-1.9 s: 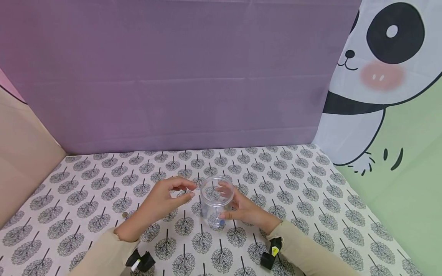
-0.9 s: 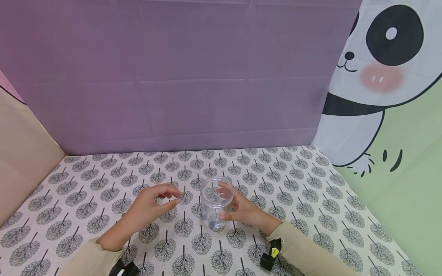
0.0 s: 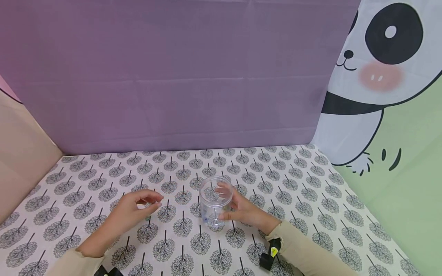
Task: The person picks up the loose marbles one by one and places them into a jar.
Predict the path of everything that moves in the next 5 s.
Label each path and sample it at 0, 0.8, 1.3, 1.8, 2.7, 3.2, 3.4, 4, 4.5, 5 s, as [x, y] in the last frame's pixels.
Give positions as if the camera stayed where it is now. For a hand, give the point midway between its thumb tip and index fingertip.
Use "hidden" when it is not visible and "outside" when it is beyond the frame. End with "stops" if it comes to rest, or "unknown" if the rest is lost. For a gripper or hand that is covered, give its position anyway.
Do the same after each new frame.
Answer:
left hand: [158, 200] [146, 202] [137, 205] [128, 206] [124, 207] [121, 211] stops

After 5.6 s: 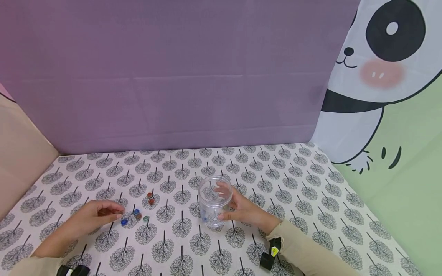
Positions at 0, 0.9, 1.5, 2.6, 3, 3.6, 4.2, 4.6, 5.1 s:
clear amber-tinted marble: [122, 212] [127, 207] [132, 206] [149, 206] [158, 207] [168, 207] [176, 204] [180, 202] [184, 199]
left hand: [121, 211] [126, 206] [132, 204] [150, 204] [157, 205] [166, 206] [174, 203] [178, 200] [182, 197]

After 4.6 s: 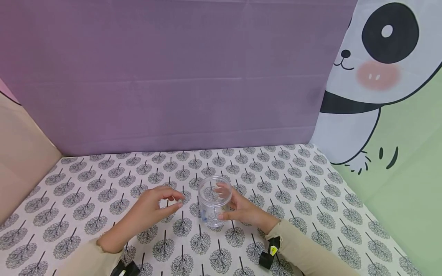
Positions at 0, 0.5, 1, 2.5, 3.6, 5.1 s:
clear amber-tinted marble: [180, 202] [185, 199] [188, 197] [198, 190] [203, 190] hidden
left hand: [179, 200] [182, 197] [186, 195] [196, 189] [199, 189] [183, 196]

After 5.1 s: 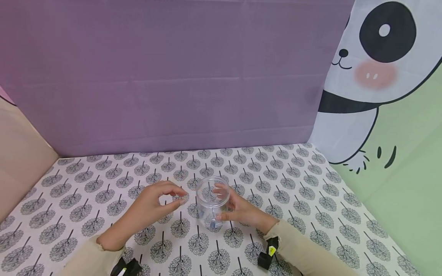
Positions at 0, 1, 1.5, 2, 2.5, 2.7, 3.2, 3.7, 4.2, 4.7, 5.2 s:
left hand: [180, 196] [166, 207] [160, 210] [152, 214] [141, 215] [140, 215] [132, 214] [125, 214] [122, 218] [123, 220] [123, 222]

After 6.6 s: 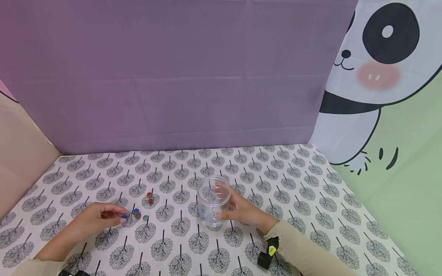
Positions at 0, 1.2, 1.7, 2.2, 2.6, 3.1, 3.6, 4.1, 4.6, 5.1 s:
dark blue marble: [125, 217] [143, 210] [151, 210] [158, 208] [165, 206] [169, 201] [178, 195] [189, 190] [197, 187] [201, 187]
left hand: [124, 215] [142, 208] [150, 208] [156, 206] [162, 204] [167, 200] [176, 193] [186, 190] [194, 187] [198, 186]

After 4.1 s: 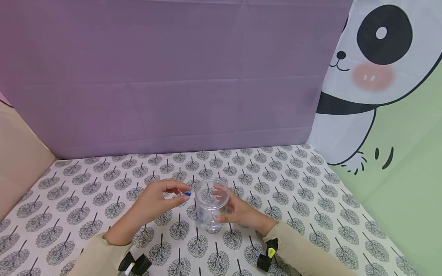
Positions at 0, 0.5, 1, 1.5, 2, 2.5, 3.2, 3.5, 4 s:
dark blue marble: [187, 193] [195, 190] [199, 189] [202, 195] hidden hidden hidden hidden hidden
left hand: [185, 193] [192, 189] [196, 188] [196, 189] [196, 189] [191, 191] [177, 198] [171, 201] [156, 202]

